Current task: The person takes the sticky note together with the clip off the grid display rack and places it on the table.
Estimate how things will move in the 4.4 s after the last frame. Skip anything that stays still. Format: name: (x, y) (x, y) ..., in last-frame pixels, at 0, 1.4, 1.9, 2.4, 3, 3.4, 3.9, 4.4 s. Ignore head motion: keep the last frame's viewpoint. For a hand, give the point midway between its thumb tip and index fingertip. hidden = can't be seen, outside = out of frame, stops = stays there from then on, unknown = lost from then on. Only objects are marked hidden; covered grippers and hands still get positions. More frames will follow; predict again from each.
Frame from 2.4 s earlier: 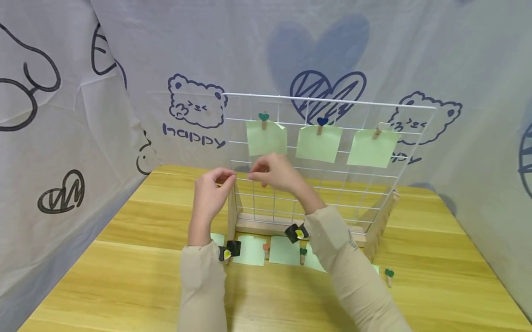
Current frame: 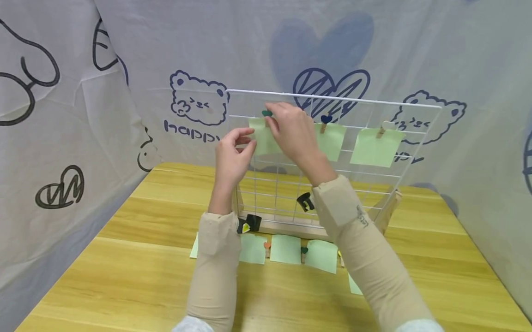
light green sticky note: (263, 138) (265, 140) (265, 141) (268, 141) (274, 151) (278, 163) (280, 177) (278, 191)
teal heart wooden clip: (267, 116) (267, 118) (269, 113) (275, 116) (282, 128) (290, 145) (299, 162) (298, 180)
left hand: (254, 138) (255, 141) (256, 143) (256, 145) (259, 155) (262, 167) (263, 179) (259, 189)
right hand: (264, 115) (266, 117) (270, 111) (275, 114) (283, 127) (290, 144) (299, 160) (298, 178)

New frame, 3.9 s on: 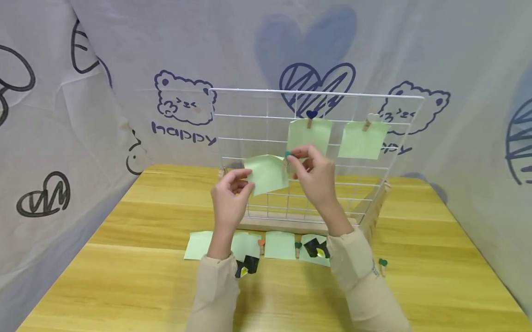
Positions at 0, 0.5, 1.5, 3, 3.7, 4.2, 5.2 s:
light green sticky note: (266, 174) (265, 188) (256, 216) (226, 267) (226, 286) (231, 291) (237, 294)
teal heart wooden clip: (287, 158) (287, 176) (285, 205) (263, 253) (259, 271) (260, 278) (261, 279)
left hand: (252, 177) (249, 187) (236, 209) (218, 247) (221, 262) (223, 268) (222, 263)
right hand: (287, 156) (287, 174) (284, 200) (262, 245) (259, 261) (258, 266) (262, 262)

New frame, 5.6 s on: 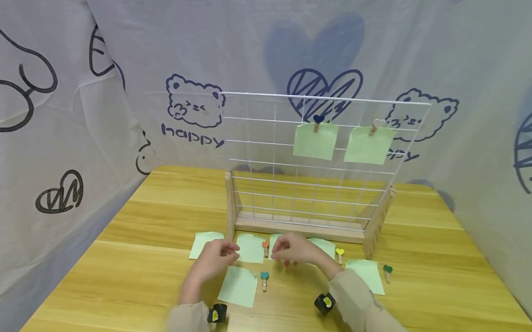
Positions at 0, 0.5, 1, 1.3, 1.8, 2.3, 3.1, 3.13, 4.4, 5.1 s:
left hand: (238, 248) (256, 235) (269, 219) (275, 209) (285, 198) (291, 188) (296, 162) (296, 161) (297, 143) (300, 143)
right hand: (271, 251) (279, 235) (287, 215) (292, 200) (301, 176) (312, 157) (321, 126) (321, 125) (311, 119) (312, 121)

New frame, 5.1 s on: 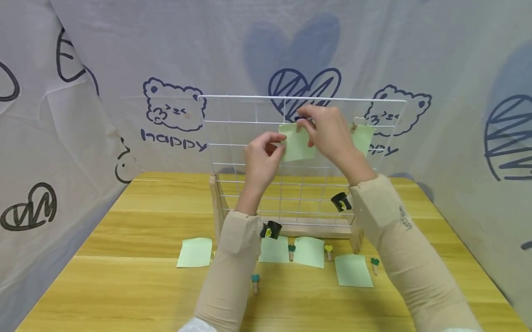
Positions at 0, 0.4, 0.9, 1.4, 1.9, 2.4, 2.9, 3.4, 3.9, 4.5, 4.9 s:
light green sticky note: (298, 142) (298, 142) (297, 143) (299, 145) (299, 152) (297, 166) (294, 180) (293, 197) (287, 210) (282, 233) (279, 244)
navy heart wooden clip: (300, 124) (299, 125) (300, 123) (305, 116) (311, 123) (315, 137) (316, 161) (319, 184) (319, 199) (310, 226) (308, 238)
left hand: (282, 144) (282, 143) (281, 143) (281, 146) (281, 153) (278, 165) (276, 179) (275, 195) (272, 207) (266, 224) (264, 235)
right hand: (293, 121) (295, 121) (298, 118) (306, 112) (309, 119) (313, 136) (313, 160) (315, 181) (315, 197) (307, 220) (304, 231)

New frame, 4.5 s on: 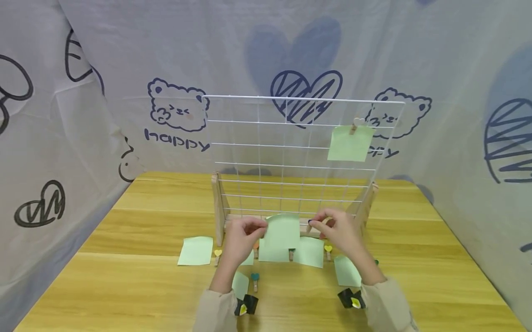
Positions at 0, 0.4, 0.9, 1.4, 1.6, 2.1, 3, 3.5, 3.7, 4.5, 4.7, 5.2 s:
light green sticky note: (282, 231) (279, 243) (279, 265) (278, 274) (280, 277) (283, 283) stops
navy heart wooden clip: (310, 225) (308, 237) (305, 254) (303, 273) (303, 277) stops
left hand: (266, 223) (264, 234) (265, 251) (264, 260) (265, 264) (266, 269) (273, 250) (282, 238) (286, 234) (303, 212) (307, 206) (313, 187)
right hand: (307, 220) (304, 231) (303, 244) (301, 260) (300, 264) (300, 268) (305, 246) (313, 231) (316, 226) (333, 196) (338, 188) (348, 170)

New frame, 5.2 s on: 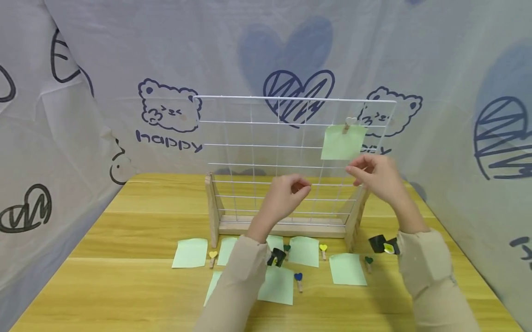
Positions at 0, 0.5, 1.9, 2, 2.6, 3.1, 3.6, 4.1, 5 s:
light green sticky note: (343, 143) (343, 143) (343, 144) (343, 144) (344, 144) (344, 145) (346, 145) (347, 152) (343, 172)
white heart wooden clip: (348, 125) (348, 125) (348, 124) (348, 124) (348, 125) (348, 125) (353, 115) (356, 118) (362, 136)
left hand: (306, 187) (309, 170) (324, 148) (325, 149) (326, 149) (326, 149) (327, 150) (328, 156) (322, 174)
right hand: (341, 169) (343, 152) (340, 119) (340, 119) (344, 122) (347, 121) (352, 109) (356, 109) (358, 134)

